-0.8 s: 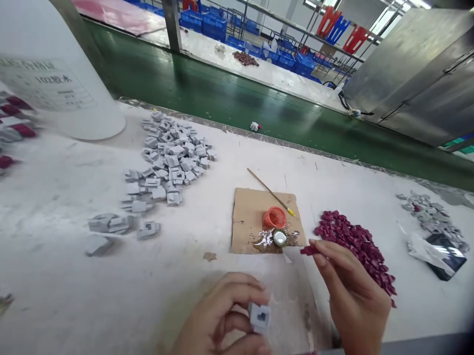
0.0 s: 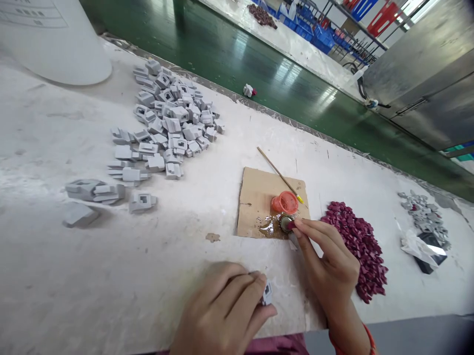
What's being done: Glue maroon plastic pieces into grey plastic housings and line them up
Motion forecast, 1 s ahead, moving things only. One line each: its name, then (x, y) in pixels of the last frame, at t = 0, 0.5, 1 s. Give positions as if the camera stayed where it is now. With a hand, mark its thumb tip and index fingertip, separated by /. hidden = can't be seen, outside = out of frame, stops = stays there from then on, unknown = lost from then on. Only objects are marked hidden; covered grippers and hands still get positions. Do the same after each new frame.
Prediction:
maroon plastic piece: (292, 225) (299, 264) (272, 284)
left hand: (271, 302)/(265, 288) (268, 296)/(262, 285) (268, 291)/(261, 288)
right hand: (298, 232)/(294, 228) (304, 267)/(305, 262) (281, 290)/(276, 287)

